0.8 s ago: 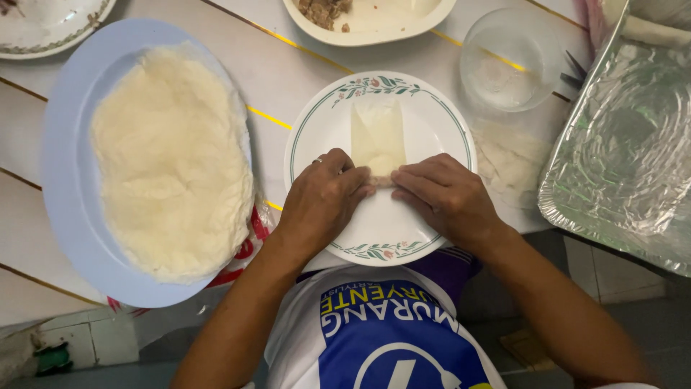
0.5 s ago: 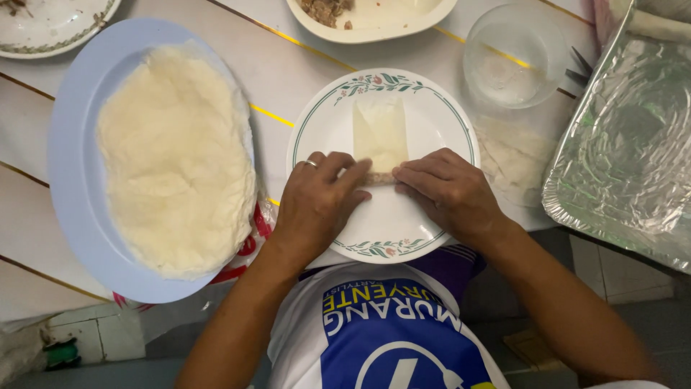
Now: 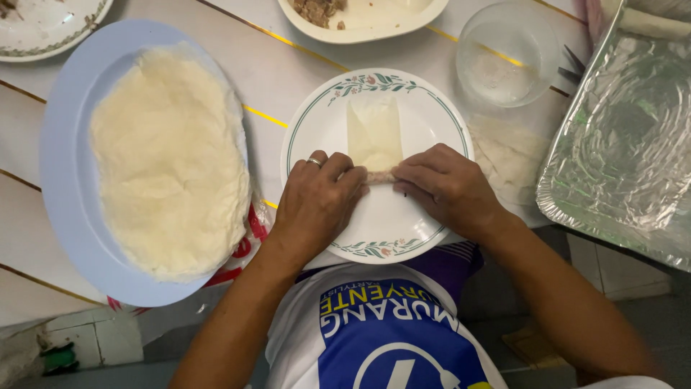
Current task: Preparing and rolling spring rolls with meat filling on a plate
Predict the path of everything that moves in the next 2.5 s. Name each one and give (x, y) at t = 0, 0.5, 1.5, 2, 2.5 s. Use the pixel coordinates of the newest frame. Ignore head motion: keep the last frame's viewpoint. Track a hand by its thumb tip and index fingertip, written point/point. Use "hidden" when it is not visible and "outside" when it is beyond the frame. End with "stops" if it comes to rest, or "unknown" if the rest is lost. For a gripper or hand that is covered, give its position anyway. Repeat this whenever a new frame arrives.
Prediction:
left hand: (361, 183)/(364, 175) (364, 178)/(367, 172) (359, 174)/(360, 171) (358, 170)/(365, 164) (347, 165)/(356, 162)
right hand: (400, 183)/(398, 174) (395, 179)/(390, 168) (393, 178)/(388, 163) (395, 170)/(391, 158) (403, 161)/(388, 153)

